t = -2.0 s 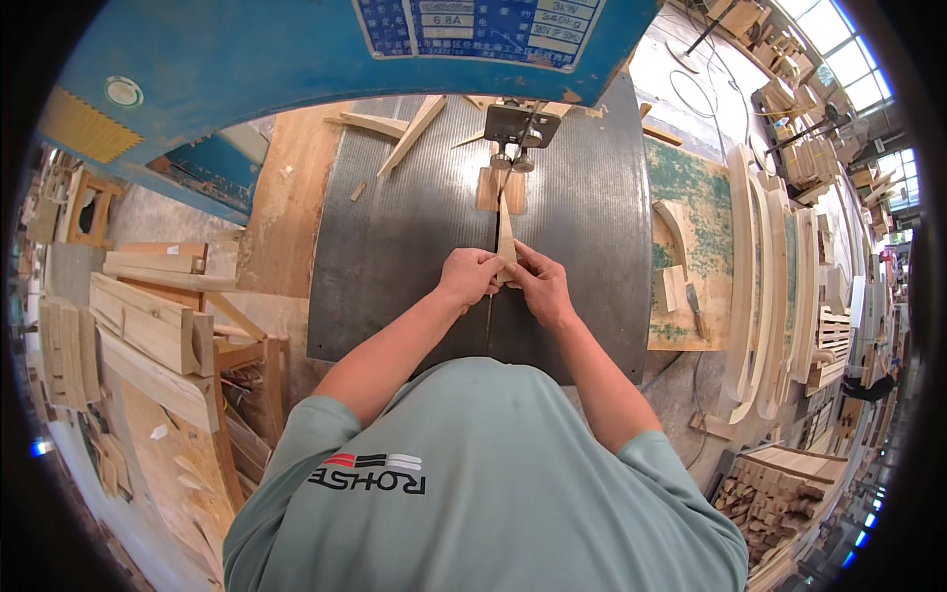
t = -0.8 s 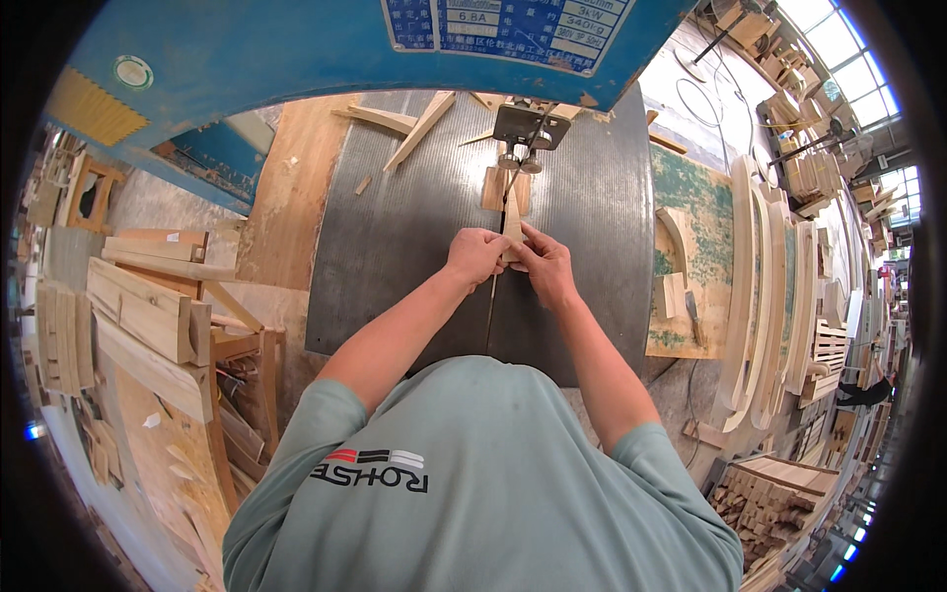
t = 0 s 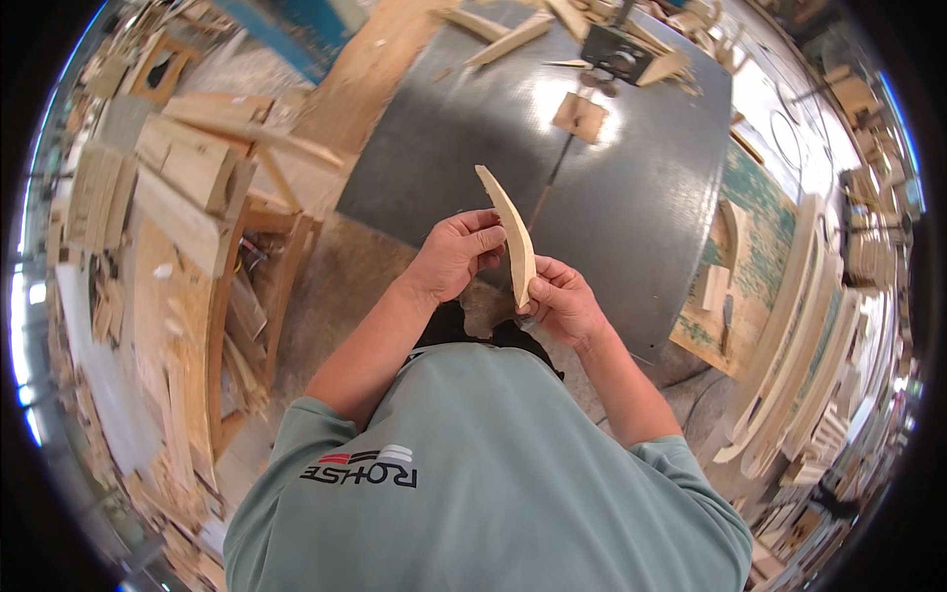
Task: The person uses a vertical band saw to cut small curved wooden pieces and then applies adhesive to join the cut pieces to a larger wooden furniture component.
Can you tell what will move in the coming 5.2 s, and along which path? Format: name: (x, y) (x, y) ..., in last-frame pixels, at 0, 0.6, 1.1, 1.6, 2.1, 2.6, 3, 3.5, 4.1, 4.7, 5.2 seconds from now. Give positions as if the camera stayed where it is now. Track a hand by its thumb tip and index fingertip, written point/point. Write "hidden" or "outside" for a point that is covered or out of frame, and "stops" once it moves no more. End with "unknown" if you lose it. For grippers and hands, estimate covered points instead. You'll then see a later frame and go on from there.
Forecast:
small curved tapered wood piece: (513, 234) (265, 342) (205, 383) (195, 390) (178, 355) (181, 372) (179, 377) stops
long pinkish curved plywood template: (244, 130) (244, 130) (244, 130) (244, 130) (164, 420) (172, 419) (167, 413) (170, 398) (169, 403) (171, 405) (182, 422)
left hand: (498, 229)/(507, 222) (255, 340)/(265, 338) (214, 394)/(228, 391) (190, 394)/(195, 388) (179, 395)/(162, 390) (187, 404)/(172, 385) (183, 407)/(175, 389) (173, 404)/(175, 391) (172, 403)/(174, 394) (176, 413)/(173, 395) (183, 448)/(171, 427)
right hand: (533, 280)/(513, 259) (284, 353)/(279, 345) (212, 385)/(214, 384) (196, 381)/(197, 381) (173, 338)/(173, 339) (179, 357)/(178, 360) (179, 364)/(177, 367) stops

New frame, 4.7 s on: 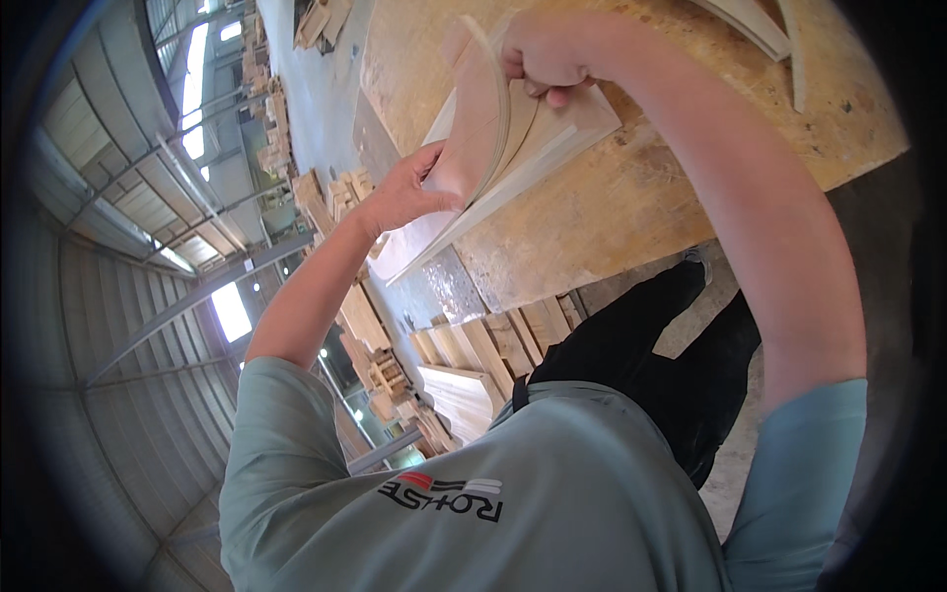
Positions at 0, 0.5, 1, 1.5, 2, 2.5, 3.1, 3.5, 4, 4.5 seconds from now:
small curved tapered wood piece: (516, 126) (517, 124) (515, 127) (515, 129) (518, 126) (536, 126) (550, 124) (557, 119) (570, 122) (571, 121)
long pinkish curved plywood template: (447, 178) (443, 196) (437, 198) (437, 199) (447, 196) (471, 195) (446, 202) (447, 204) (446, 211) (461, 204)
left hand: (461, 210)/(460, 149) (424, 254)/(408, 203) (423, 258)/(406, 209) (423, 257)/(409, 210) (424, 256)/(409, 206) (431, 258)/(418, 210) (497, 158)/(503, 125) (504, 150)/(494, 114) (477, 227)/(454, 187) (477, 231)/(441, 183)
right hand: (532, 87)/(513, 95) (538, 81)/(513, 89) (543, 86)/(520, 99) (538, 82)/(517, 97) (542, 85)/(524, 93) (555, 93)/(536, 97) (562, 106)/(552, 102) (565, 97)/(559, 96) (578, 90)/(571, 88) (577, 92)/(573, 88)

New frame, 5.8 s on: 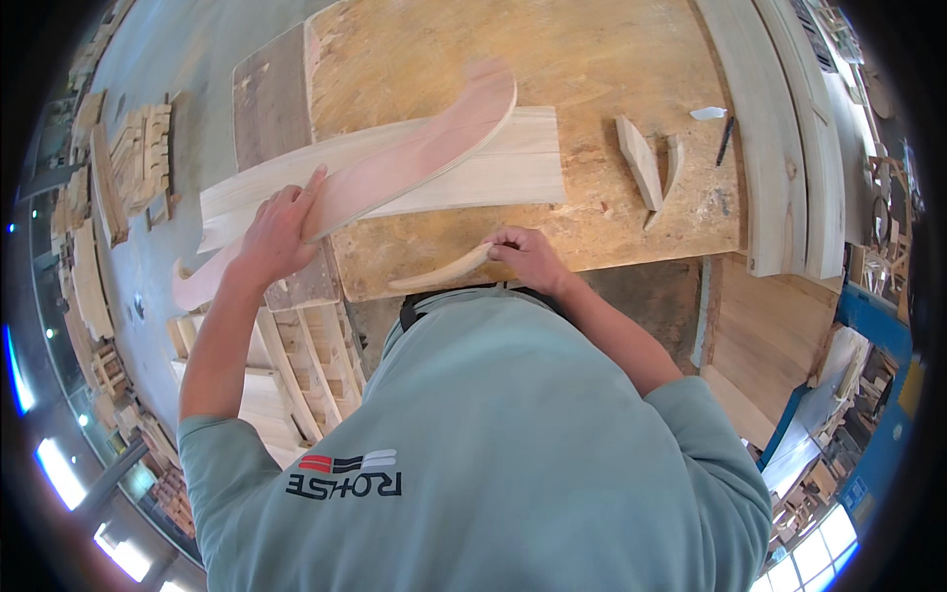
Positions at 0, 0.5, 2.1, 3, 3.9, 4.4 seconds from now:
small curved tapered wood piece: (448, 271) hidden (557, 239) (542, 163) (548, 171) (548, 173)
long pinkish curved plywood template: (348, 194) (344, 218) (441, 238) (399, 224) (422, 202) (417, 204)
wide pale curved wooden board: (370, 157) (360, 158) (388, 141) stops
left hand: (304, 238)/(321, 167) (301, 258)/(321, 187) (417, 246)/(423, 237) (494, 183)/(492, 162) (502, 180)/(498, 172) (500, 183)/(497, 174)
right hand: (491, 248)/(485, 243) (443, 186)/(442, 177) (598, 230)/(596, 229) (590, 166)/(588, 169) (588, 188)/(585, 171) (589, 190)/(586, 172)

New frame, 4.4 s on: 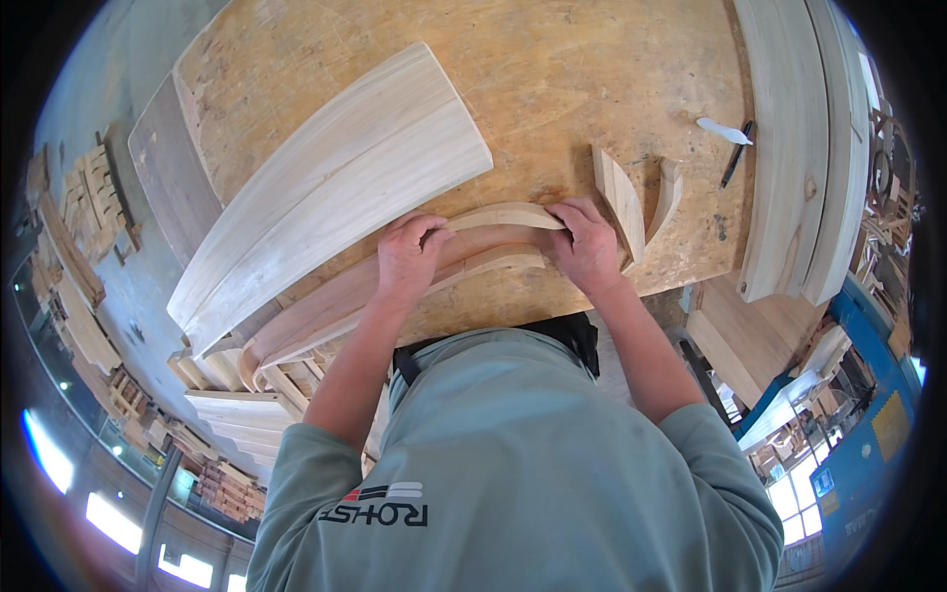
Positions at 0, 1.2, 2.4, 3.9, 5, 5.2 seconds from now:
small curved tapered wood piece: (503, 215) (511, 213) (499, 198) (507, 208) (560, 203) (680, 268)
long pinkish curved plywood template: (355, 292) (365, 286) (342, 297) (422, 274) (478, 250) (478, 250)
left hand: (446, 232)/(441, 222) (464, 224)/(463, 211) (473, 207)/(476, 197) (459, 208)/(450, 201) (543, 208)/(555, 192) (668, 269)/(683, 267)
right hand: (556, 230)/(552, 209) (554, 229)/(550, 208) (526, 194)/(531, 186) (564, 248)/(563, 233) (591, 373)/(595, 361) (606, 385)/(609, 373)

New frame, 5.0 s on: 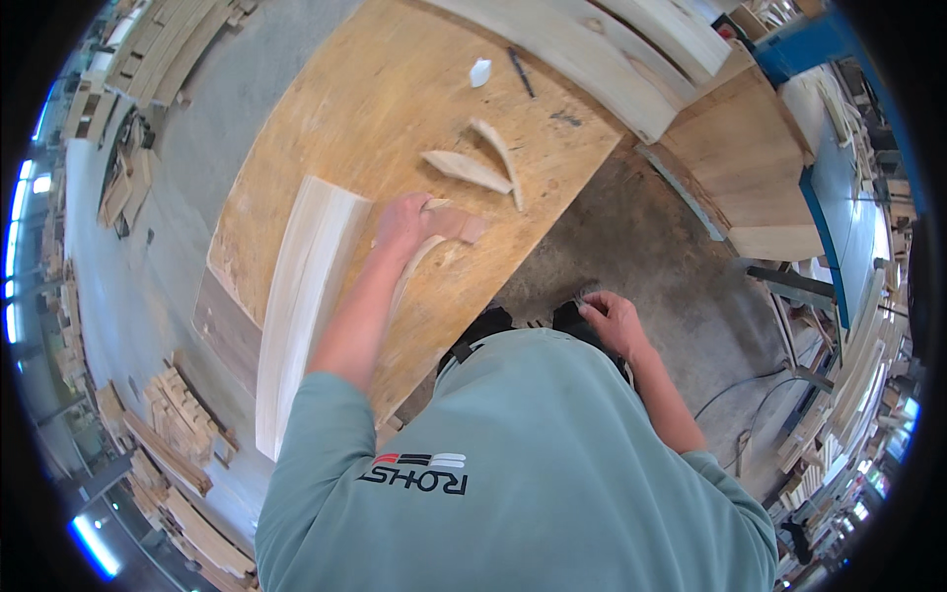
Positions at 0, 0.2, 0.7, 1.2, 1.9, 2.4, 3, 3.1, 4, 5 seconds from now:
small curved tapered wood piece: (438, 203) (515, 159) (803, 208) (831, 192) (836, 191) (836, 187) (836, 183) (836, 181) (817, 237) (424, 240)
left hand: (429, 213)/(431, 199) (508, 167)/(517, 156) (799, 206)/(804, 202) (829, 190)/(830, 186) (834, 191)/(835, 185) (834, 187)/(834, 180) (834, 184)/(833, 178) (834, 181)/(833, 175) (807, 243)/(822, 235) (417, 265)/(403, 258)
right hand: (583, 309)/(586, 300) (619, 316)/(621, 307) (702, 360)/(697, 362) (687, 367)/(679, 373) (701, 358)/(695, 362) (709, 358)/(703, 363) (709, 356)/(702, 363) (715, 355)/(708, 360) (822, 255)/(817, 226) (464, 223)/(457, 217)

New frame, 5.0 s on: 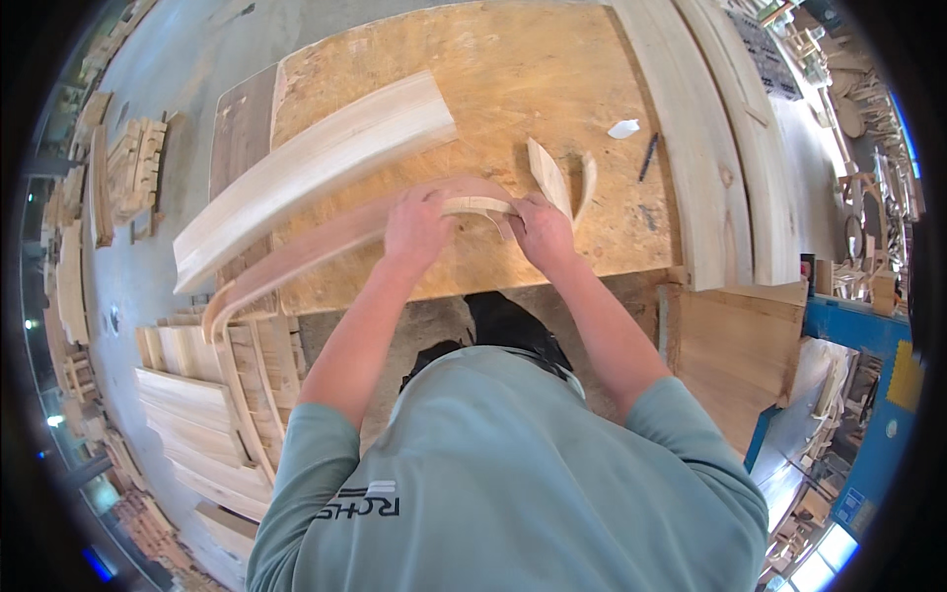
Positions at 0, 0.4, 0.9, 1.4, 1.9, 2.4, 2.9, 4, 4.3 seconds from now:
long pinkish curved plywood template: (337, 237) (337, 240) (336, 240) (336, 240) (337, 232) (368, 242) (375, 235) (370, 238) (381, 237)
left hand: (450, 217)/(444, 203) (416, 208)/(418, 196) (418, 210)/(418, 203) (421, 212)/(420, 205) (427, 205)/(427, 194) (441, 200)/(443, 197) (446, 202)/(450, 198) (443, 205)/(448, 201) (438, 206)/(447, 202)
right hand: (514, 221)/(514, 211) (501, 207)/(499, 193) (505, 216)/(502, 199) (509, 219)/(505, 202) (515, 219)/(513, 200) (504, 200)/(504, 208) (504, 201)/(506, 208) (504, 207)/(505, 211) (499, 223)/(504, 210)

